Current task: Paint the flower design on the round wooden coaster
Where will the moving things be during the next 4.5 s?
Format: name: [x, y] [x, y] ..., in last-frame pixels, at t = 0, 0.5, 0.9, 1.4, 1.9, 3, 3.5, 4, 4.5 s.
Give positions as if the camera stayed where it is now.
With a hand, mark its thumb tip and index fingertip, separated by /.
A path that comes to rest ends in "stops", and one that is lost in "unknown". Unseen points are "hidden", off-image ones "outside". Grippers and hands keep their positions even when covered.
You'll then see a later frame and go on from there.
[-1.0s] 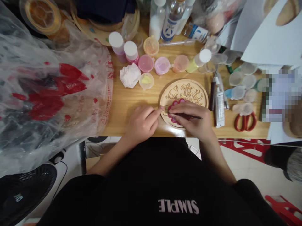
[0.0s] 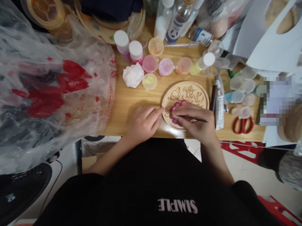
thin black painting tool: [190, 118] [201, 131] [204, 139] [200, 136] [186, 119] [194, 119] [194, 121] [188, 118] [184, 115]
left hand: [159, 116]/[164, 109] [167, 114]/[169, 114] [171, 114]/[172, 115] [170, 114]/[170, 116] [155, 113]/[153, 116] stops
right hand: [174, 118]/[172, 116] [184, 125]/[179, 121] [187, 130]/[180, 127] [184, 128]/[179, 127] [174, 116]/[171, 116] [176, 119]/[175, 115] [177, 122]/[178, 118] [178, 117]/[175, 115] [174, 114]/[170, 113]

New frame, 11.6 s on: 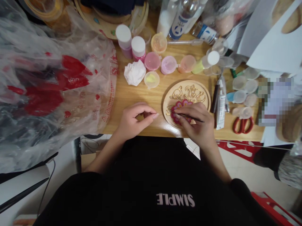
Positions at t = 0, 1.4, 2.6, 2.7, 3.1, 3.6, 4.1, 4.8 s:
thin black painting tool: [187, 116] [186, 116] [211, 130] [211, 132] [210, 133] [204, 130] [186, 122] [185, 120]
left hand: [157, 114]/[155, 116] [157, 114]/[155, 117] [166, 115]/[168, 117] [168, 117]/[171, 119] [170, 120]/[174, 122] [164, 116]/[169, 113] [156, 114]/[161, 110] [155, 114]/[161, 110]
right hand: [178, 115]/[174, 113] [176, 115]/[172, 113] [186, 127]/[188, 124] [186, 129]/[187, 125] [186, 130]/[187, 127] [184, 126]/[184, 124] [176, 119]/[174, 116] [175, 117]/[172, 115]

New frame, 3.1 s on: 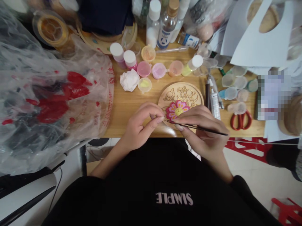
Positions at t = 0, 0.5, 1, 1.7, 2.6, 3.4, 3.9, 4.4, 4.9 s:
thin black painting tool: [196, 127] [192, 125] [179, 120] [178, 119] [178, 118] [178, 118] [178, 119] [182, 119] [181, 118]
left hand: [161, 118]/[164, 120] [156, 116]/[160, 113] [151, 115]/[155, 111] [150, 115]/[155, 111] [149, 115]/[156, 112] [155, 116]/[161, 111] [158, 116]/[162, 113] stops
right hand: [176, 127]/[175, 123] [175, 124]/[173, 121] [170, 119]/[167, 116] [169, 117]/[166, 115] [170, 117]/[167, 115] stops

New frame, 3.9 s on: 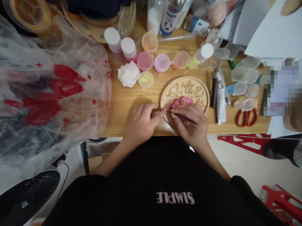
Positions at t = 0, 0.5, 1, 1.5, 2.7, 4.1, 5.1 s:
thin black painting tool: [183, 117] [188, 118] [186, 117] [186, 118] [192, 125] [187, 109] [184, 119]
left hand: [161, 114]/[165, 111] [162, 115]/[165, 110] [161, 115]/[166, 110] [160, 115]/[166, 109] [155, 115]/[170, 108] [159, 116]/[166, 110] [159, 116]/[169, 108]
right hand: [174, 115]/[170, 113] [177, 115]/[174, 113] [176, 115]/[173, 113] [176, 116]/[173, 114] [182, 121]/[182, 118] [174, 111]/[173, 109] [174, 117]/[172, 115]

